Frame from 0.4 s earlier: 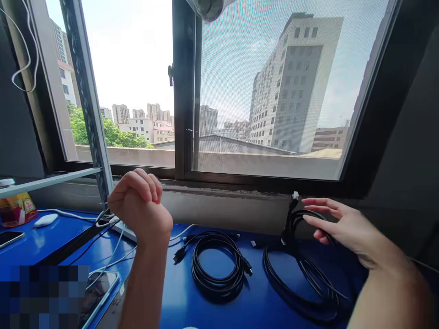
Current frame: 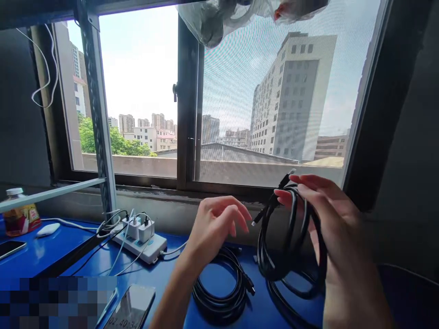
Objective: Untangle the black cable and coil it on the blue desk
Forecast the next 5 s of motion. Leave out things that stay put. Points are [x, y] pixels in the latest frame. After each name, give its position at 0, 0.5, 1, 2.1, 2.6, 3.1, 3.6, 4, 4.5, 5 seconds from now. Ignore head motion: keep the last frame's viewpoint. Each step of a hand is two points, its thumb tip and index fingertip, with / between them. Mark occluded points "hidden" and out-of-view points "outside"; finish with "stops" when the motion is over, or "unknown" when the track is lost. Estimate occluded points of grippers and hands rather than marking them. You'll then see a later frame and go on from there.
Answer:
black cable: [292, 238] [229, 225] [207, 222] [190, 209] [222, 216] [219, 246] [208, 248] [219, 255] [228, 242] [222, 236]
left hand: [240, 209]/[252, 228] [255, 196]/[242, 228] [219, 177]/[241, 197] [142, 162]/[176, 182] [143, 175]/[152, 212] [173, 180]/[178, 233] [193, 176]/[202, 233] [189, 173]/[199, 224] [172, 167]/[167, 218] [187, 170]/[220, 179]
right hand: [295, 185]/[295, 181] [258, 181]/[249, 179] [207, 215]/[200, 228] [406, 188]/[358, 170] [340, 176]/[343, 165] [294, 194]/[283, 180] [205, 222]/[207, 208] [225, 204]/[221, 182] [278, 185]/[274, 181] [215, 222]/[217, 192]

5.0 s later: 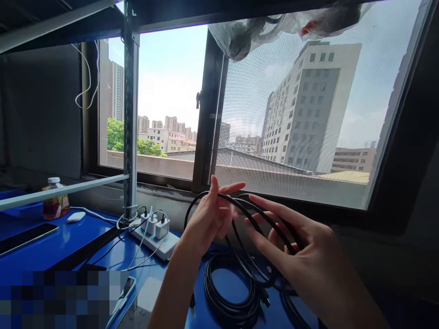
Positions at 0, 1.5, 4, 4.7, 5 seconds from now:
black cable: [255, 238] [275, 211] [245, 193] [241, 209] [227, 208]
left hand: [218, 173]/[247, 184] [244, 185]/[236, 222] [235, 195]/[241, 185] unknown
right hand: [248, 224]/[246, 196] [283, 209]/[300, 178] unknown

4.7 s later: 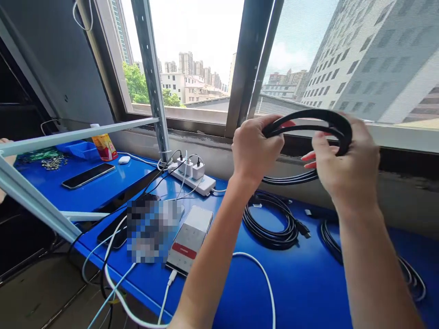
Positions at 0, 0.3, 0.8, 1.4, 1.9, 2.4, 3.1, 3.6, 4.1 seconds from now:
black cable: [302, 146] [286, 143] [302, 130] [334, 136] [322, 163] [293, 183] [267, 210] [268, 211] [271, 214]
right hand: [315, 134]/[318, 117] [297, 140]/[298, 137] [362, 106]/[354, 121] [404, 103]/[383, 160] unknown

